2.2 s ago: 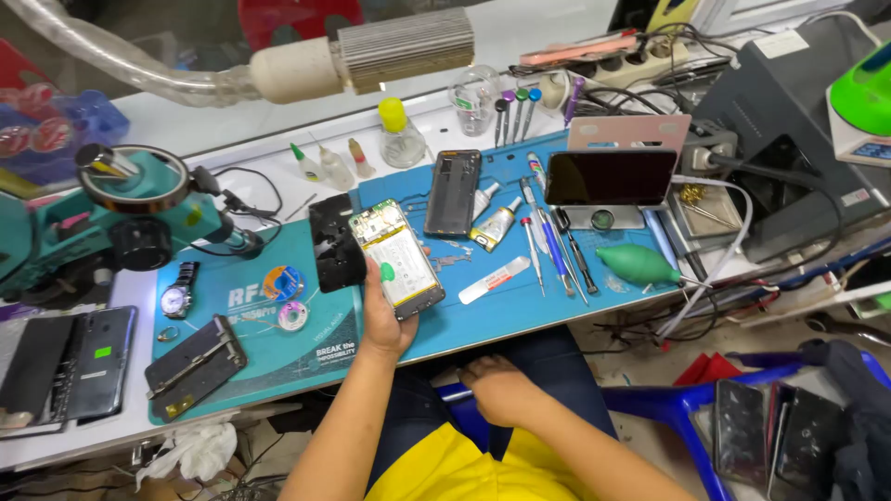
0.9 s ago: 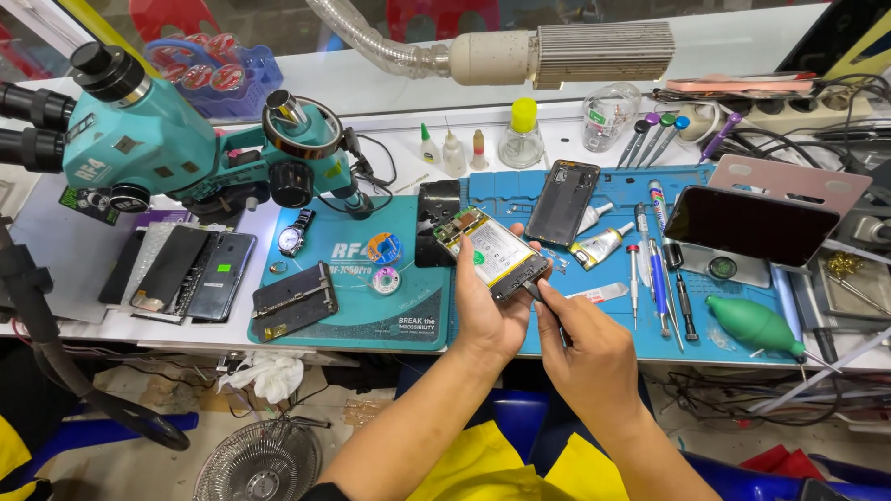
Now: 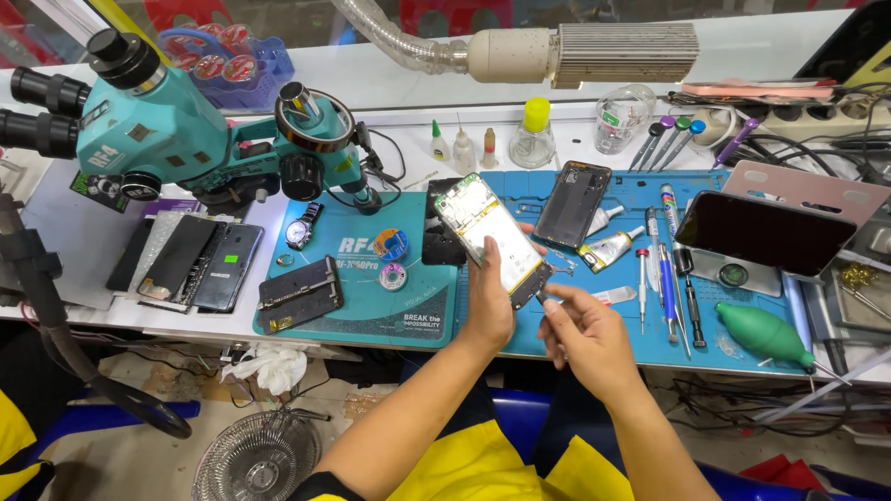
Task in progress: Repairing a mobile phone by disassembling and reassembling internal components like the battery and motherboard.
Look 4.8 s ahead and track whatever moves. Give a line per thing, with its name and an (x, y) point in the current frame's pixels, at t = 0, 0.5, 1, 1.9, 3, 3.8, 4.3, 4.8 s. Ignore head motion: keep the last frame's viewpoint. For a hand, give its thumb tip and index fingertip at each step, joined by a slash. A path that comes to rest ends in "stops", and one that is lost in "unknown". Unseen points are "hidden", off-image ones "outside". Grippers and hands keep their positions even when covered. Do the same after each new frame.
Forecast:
opened smartphone with exposed battery and cracked screen: (491, 239) (547, 246) (545, 251) (546, 251) (545, 252) (514, 235) stops
black charging cable: (544, 299) (560, 327) (560, 336) (565, 334) (564, 335) (545, 312) stops
left hand: (494, 240)/(507, 220) (533, 275)/(519, 242) (530, 284)/(515, 249) (528, 293)/(509, 250) (530, 294)/(510, 250) (506, 271)/(487, 237) (510, 279)/(487, 240) (507, 280)/(486, 242)
right hand: (551, 304)/(540, 290) (562, 297)/(553, 298) (559, 302)/(550, 301) (563, 304)/(554, 303) (562, 305)/(554, 306) (564, 309)/(542, 302) (546, 323)/(543, 317) (545, 323)/(541, 318)

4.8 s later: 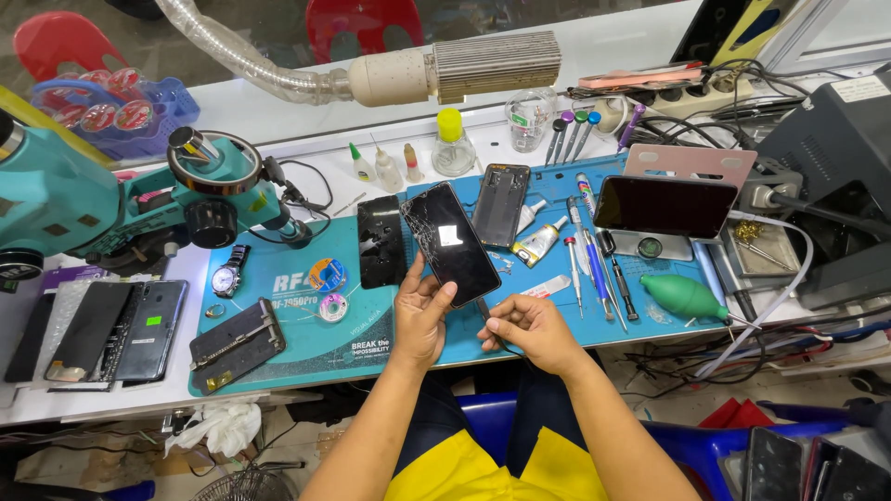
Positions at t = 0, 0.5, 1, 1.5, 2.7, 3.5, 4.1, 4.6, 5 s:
opened smartphone with exposed battery and cracked screen: (451, 244) (432, 258) (445, 249) (443, 249) (438, 162) (387, 210) (374, 287) (378, 283) (423, 277)
black charging cable: (486, 312) (466, 323) (481, 325) (477, 314) (484, 321) (466, 344) hidden hidden hidden
small white connector piece: hidden hidden hidden hidden hidden hidden (451, 246) (455, 249) (493, 281)
left hand: (448, 288)/(422, 253) (413, 264)/(453, 239) (410, 257)/(477, 252) (412, 255)/(474, 256) (381, 157)/(449, 131) (423, 207)/(393, 169) (403, 270)/(382, 259) (406, 269)/(392, 253) (410, 255)/(434, 248)
right hand: (489, 323)/(485, 319) (467, 344)/(472, 324) (475, 313)/(471, 322) (468, 312)/(468, 326) (485, 327)/(487, 336) (456, 349)/(458, 350) (469, 286)/(465, 283) (463, 241)/(462, 241) (487, 288)/(503, 280)

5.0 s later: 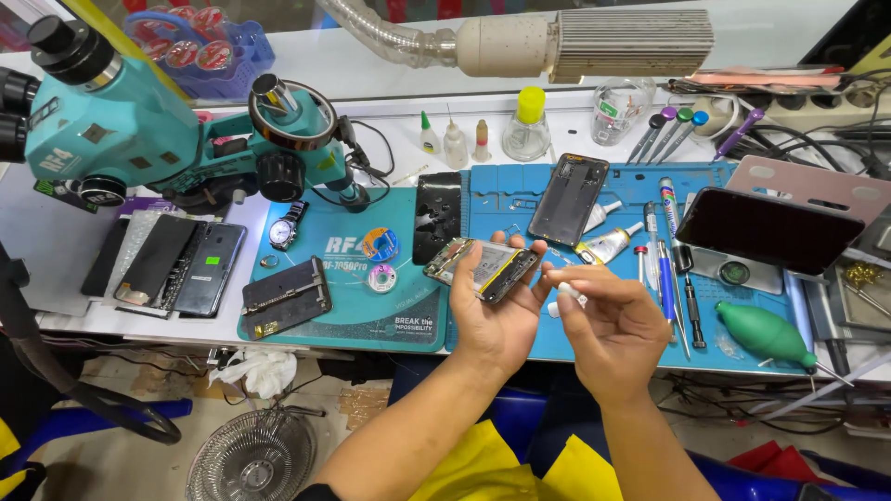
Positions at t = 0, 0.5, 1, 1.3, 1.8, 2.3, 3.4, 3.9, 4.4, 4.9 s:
opened smartphone with exposed battery and cracked screen: (483, 269) (495, 262) (496, 257) (499, 255) (531, 208) (522, 207) (535, 205) stops
small white connector piece: (565, 289) (554, 284) (556, 278) (550, 274) (606, 225) (586, 225) (596, 212) stops
left hand: (474, 244)/(500, 239) (489, 238)/(515, 234) (504, 242)/(521, 230) (509, 234)/(520, 226) (554, 200)/(551, 171) (546, 193)/(544, 171) (523, 170)/(563, 181) (521, 167)/(561, 185) (522, 168)/(557, 184) (533, 174)/(563, 183)
right hand: (556, 295)/(576, 289) (546, 291)/(562, 286) (552, 278)/(566, 274) (544, 279)/(560, 274) (597, 227)/(609, 221) (583, 233)/(590, 236) (595, 212)/(604, 208) (601, 215)/(599, 209) stops

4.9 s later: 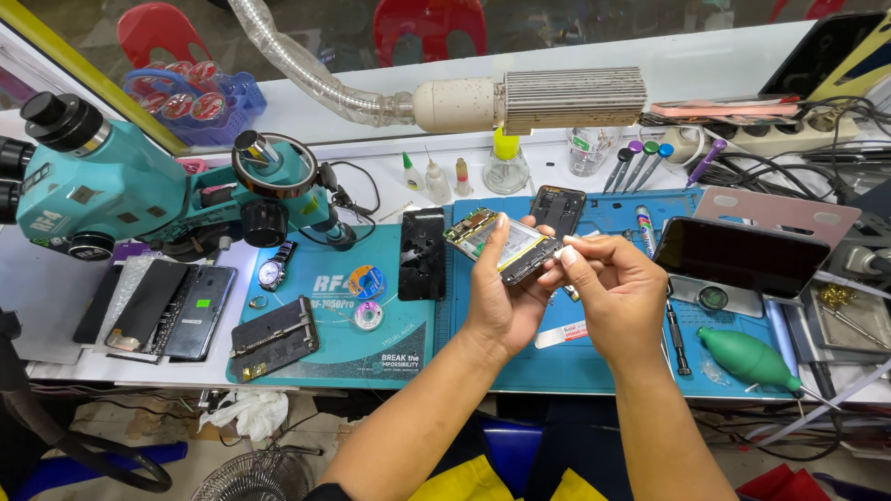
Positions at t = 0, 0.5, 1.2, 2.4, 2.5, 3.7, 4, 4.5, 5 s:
opened smartphone with exposed battery and cracked screen: (503, 245) (441, 274) (428, 297) (442, 317) (435, 313) (460, 294) (461, 297) (460, 297) (467, 295)
small white connector piece: (561, 252) (536, 299) hidden hidden hidden hidden hidden hidden hidden
thin silver metal pick: hidden hidden hidden (570, 336) (562, 347) (559, 292) (567, 291) (570, 298) (542, 285)
left hand: (500, 215)/(533, 221) (479, 266)/(459, 244) (470, 292)/(439, 262) (475, 319)/(465, 297) (474, 312)/(467, 290) (496, 296)/(481, 273) (489, 294)/(483, 277) (464, 287)/(484, 274) (475, 295)/(475, 276)
right hand: (564, 249)/(562, 245) (538, 307)/(540, 303) (620, 319)/(619, 317) (563, 334)/(561, 335) (544, 344)/(544, 350) (554, 289)/(555, 287) (563, 294)/(559, 291) (574, 311)/(573, 305) (559, 296)/(557, 295)

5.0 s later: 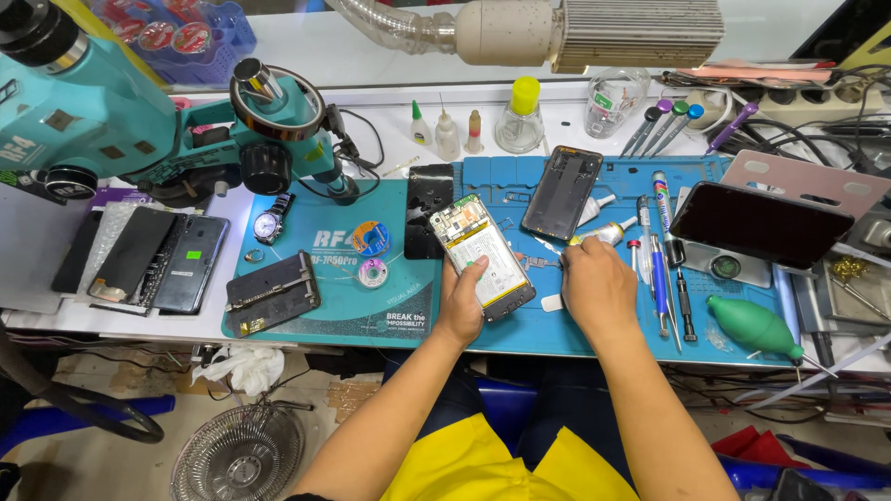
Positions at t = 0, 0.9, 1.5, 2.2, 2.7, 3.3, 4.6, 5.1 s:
opened smartphone with exposed battery and cracked screen: (482, 256) (494, 258) (514, 280) (525, 289) (524, 290) (526, 296) (520, 285) (503, 274)
thin silver metal pick: (553, 249) (582, 250) (546, 263) (529, 271) (535, 262) hidden (530, 268) (567, 289)
left hand: (491, 256)/(489, 237) (500, 259)/(498, 244) (490, 249)/(523, 267) (525, 271)/(530, 281) (526, 271)/(529, 281) (537, 281)/(540, 289) (523, 273)/(524, 273) (502, 259)/(499, 248)
right hand: (570, 261)/(568, 260) (572, 279)/(577, 277) (549, 266)/(546, 274) (543, 270)/(542, 277) (546, 264)/(547, 274) (542, 257)/(543, 272) (546, 264)/(535, 265) (595, 290)/(586, 282)

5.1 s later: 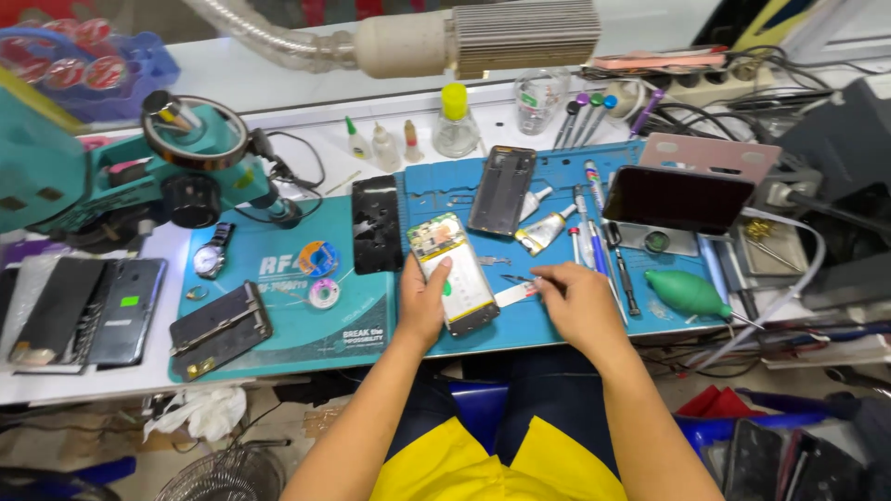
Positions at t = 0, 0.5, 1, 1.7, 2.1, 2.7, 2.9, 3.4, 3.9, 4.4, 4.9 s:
opened smartphone with exposed battery and cracked screen: (452, 274) (457, 276) (460, 277) (460, 276) (466, 282) (489, 294) (496, 296) (497, 296) (510, 304) stops
left hand: (449, 259)/(446, 249) (453, 264)/(451, 249) (458, 265)/(454, 250) (458, 265)/(456, 249) (466, 269)/(457, 251) (491, 287)/(486, 259) (496, 280)/(494, 254) (516, 284)/(505, 254) (517, 303)/(521, 256) (521, 312)/(520, 253) (525, 308)/(528, 249)
right hand: (540, 277)/(531, 271) outside outside outside (838, 208)/(855, 197) (516, 280)/(510, 287) (518, 284)/(519, 292) (543, 293)/(544, 293) (557, 295)/(550, 215) (540, 298)/(499, 248) (562, 299)/(496, 258)

